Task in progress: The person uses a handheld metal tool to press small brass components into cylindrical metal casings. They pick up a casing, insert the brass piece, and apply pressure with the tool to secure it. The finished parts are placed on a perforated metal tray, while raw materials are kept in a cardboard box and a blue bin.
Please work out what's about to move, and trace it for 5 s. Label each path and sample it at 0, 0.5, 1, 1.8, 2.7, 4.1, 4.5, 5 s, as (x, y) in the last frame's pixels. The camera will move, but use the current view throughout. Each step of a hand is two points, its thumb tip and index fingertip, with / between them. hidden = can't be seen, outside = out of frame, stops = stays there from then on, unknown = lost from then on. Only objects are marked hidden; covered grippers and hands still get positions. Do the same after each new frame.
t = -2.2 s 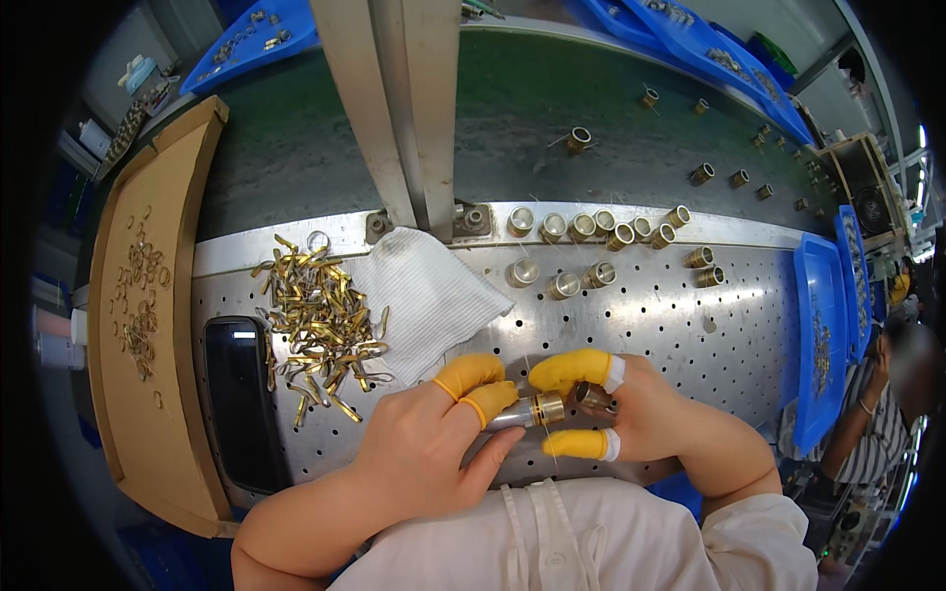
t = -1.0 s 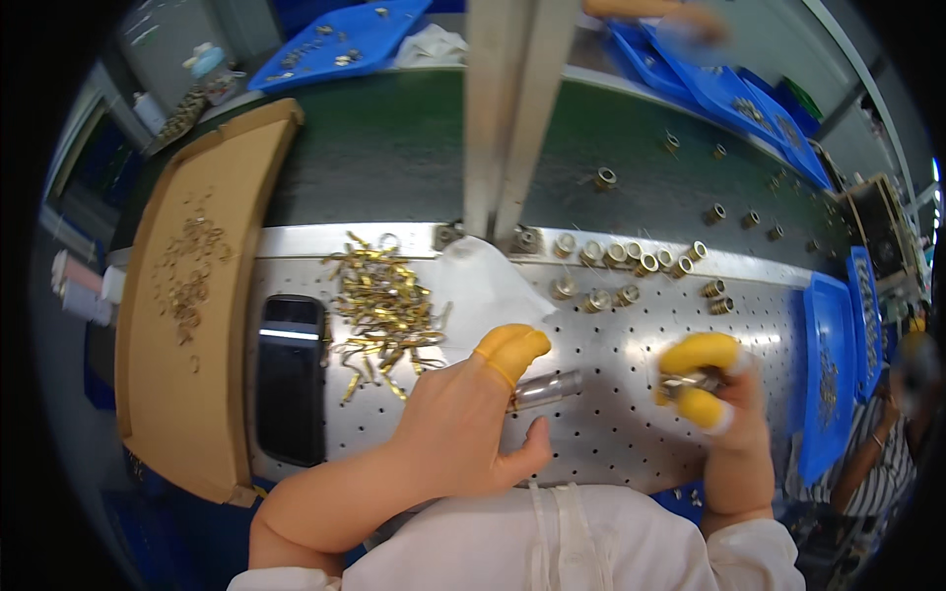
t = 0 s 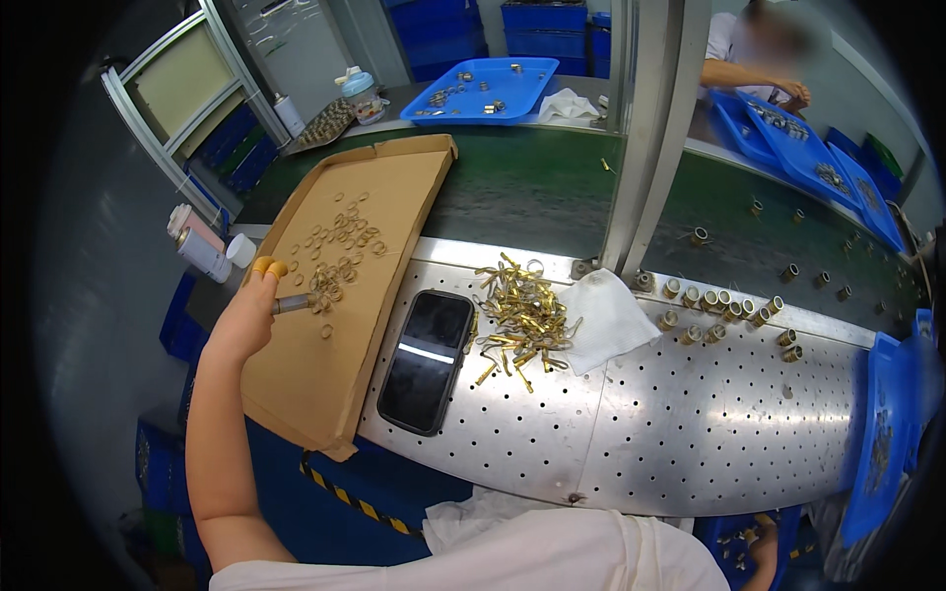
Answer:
silver cylindrical metal tool: (291, 304) (284, 295) (291, 300) (455, 385) (665, 414) (652, 392) stops
cylindrical brass casing: (698, 236) (698, 236) (698, 236) (698, 236) hidden (681, 397) stops
left hand: (262, 318)/(272, 283) (263, 304)/(271, 285) (273, 311)/(277, 279) (430, 409)/(450, 365) (649, 419)/(659, 403) (644, 409)/(654, 378) stops
right hand: (748, 536)/(759, 517) (759, 550)/(767, 515) (679, 206)/(668, 195) (675, 274)/(675, 268) (680, 234)/(681, 227) (692, 391)/(689, 391) (688, 405)/(686, 395) (693, 411)/(693, 375)

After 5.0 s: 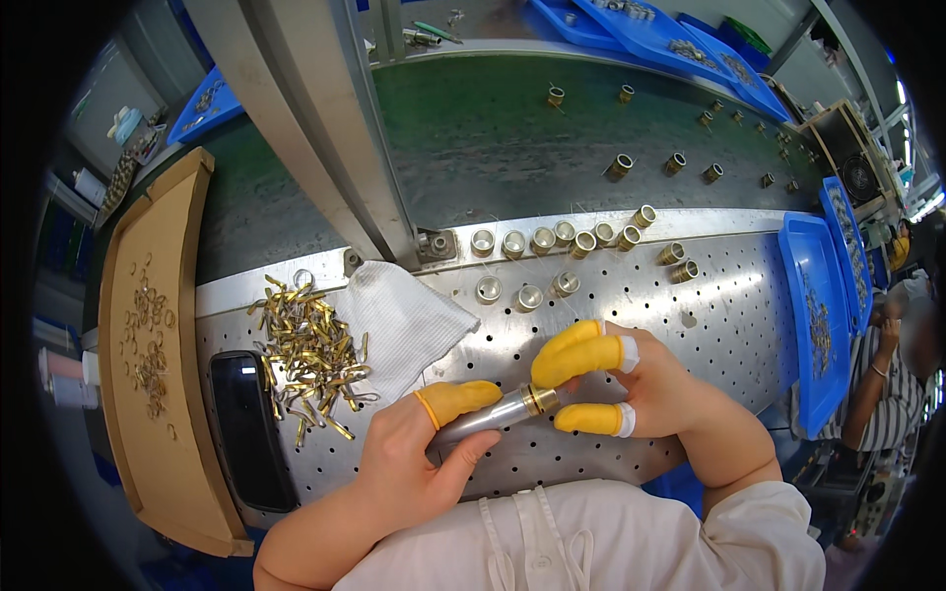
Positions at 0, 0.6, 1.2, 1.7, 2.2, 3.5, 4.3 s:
silver cylindrical metal tool: (491, 417) (508, 427) (500, 413) (464, 389) (482, 411) (494, 429) (477, 403)
cylindrical brass casing: (542, 397) (545, 419) (614, 178) (613, 258) (603, 363) hidden hidden
cylindrical brass casing: (556, 96) (556, 96) (556, 96) (505, 130) (545, 394) (552, 418) hidden
left hand: (492, 436)/(485, 397) (498, 444)/(498, 417) (494, 429)/(478, 392) (474, 413)/(438, 365) (489, 432)/(461, 390) (502, 446)/(481, 417) (479, 423)/(454, 365)
right hand: (561, 418)/(545, 373) (542, 443)/(525, 402) (598, 134)/(585, 134) (520, 138)/(517, 140) (556, 407)/(557, 380) (547, 434)/(534, 403) (592, 166)/(594, 158)

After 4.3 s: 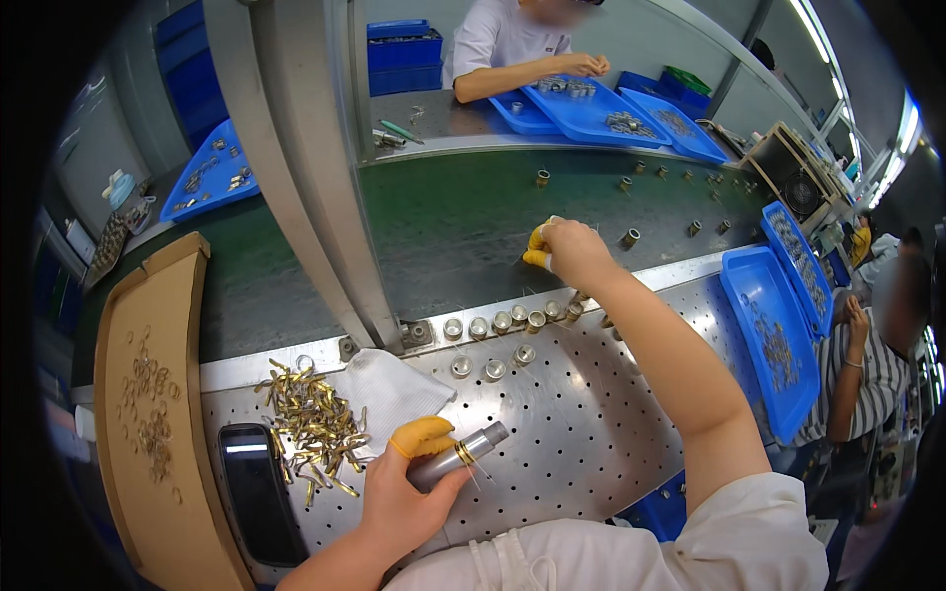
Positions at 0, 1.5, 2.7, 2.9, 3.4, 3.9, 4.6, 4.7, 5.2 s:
silver cylindrical metal tool: (458, 457) (473, 462) (483, 461) (494, 467) (497, 475) (493, 473) (486, 472) (484, 472) (466, 475)
cylindrical brass casing: hidden (550, 422) (560, 424) (556, 435) hidden hidden hidden hidden (561, 441)
cylindrical brass casing: (547, 248) (516, 443) (530, 438) (526, 453) (532, 463) (524, 467) (519, 464) stops
left hand: (462, 473)/(437, 427) (475, 477)/(456, 447) (468, 481)/(461, 461) (466, 482)/(468, 467) (474, 504)/(480, 480) (477, 503)/(485, 480) (464, 483)/(470, 464) (465, 482)/(469, 464) (471, 481)/(459, 462)
right hand: (535, 253)/(537, 245) (518, 452)/(515, 436) (525, 468)/(508, 427) (518, 480)/(499, 440) (516, 493)/(494, 439) (515, 487)/(496, 448) (517, 482)/(504, 448) (519, 483)/(507, 449) (528, 480)/(515, 438)

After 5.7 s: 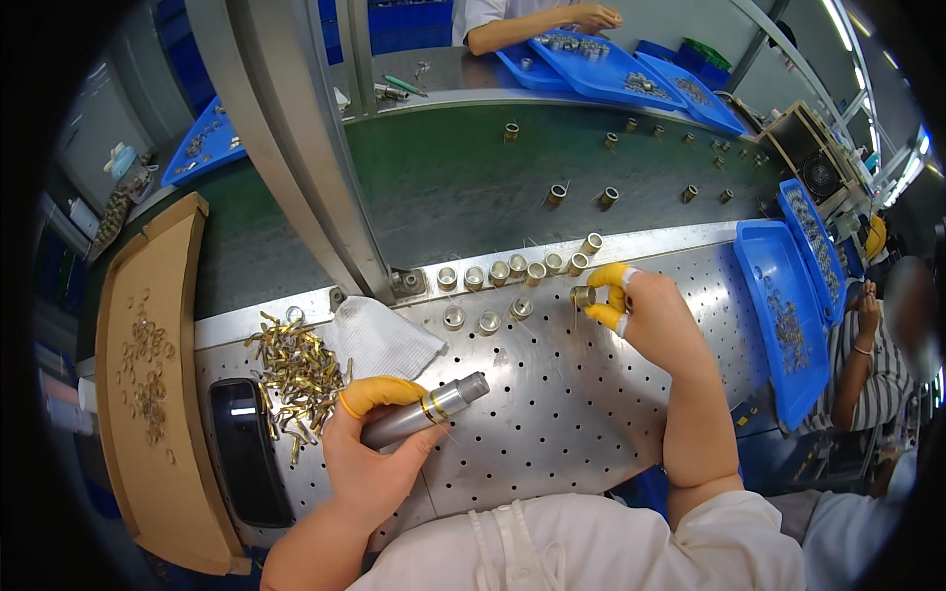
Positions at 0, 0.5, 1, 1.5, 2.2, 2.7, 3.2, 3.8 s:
silver cylindrical metal tool: (426, 411) (252, 472) (135, 493) (239, 468) (437, 423) (451, 422) (457, 433) (448, 426)
cylindrical brass casing: (597, 353) (629, 306) hidden hidden (558, 369) (547, 373) (548, 397) (564, 250)
cylindrical brass casing: (584, 297) (549, 306) stops
cylindrical brass casing: (556, 194) (556, 194) (556, 194) (556, 194) (487, 390) (491, 397) (492, 412) (559, 228)
left hand: (442, 427)/(407, 395) (270, 482)/(227, 456) (137, 506)/(120, 486) (243, 488)/(221, 443) (441, 435)/(437, 396) (457, 443)/(447, 406) (458, 452)/(451, 420) (454, 449)/(431, 394)
right hand: (592, 319)/(592, 291) (592, 310)/(586, 274) (616, 326)/(596, 320) (607, 180)/(602, 173) (517, 394)/(507, 377) (511, 403)/(510, 392) (510, 436)/(490, 403) (560, 199)/(532, 202)

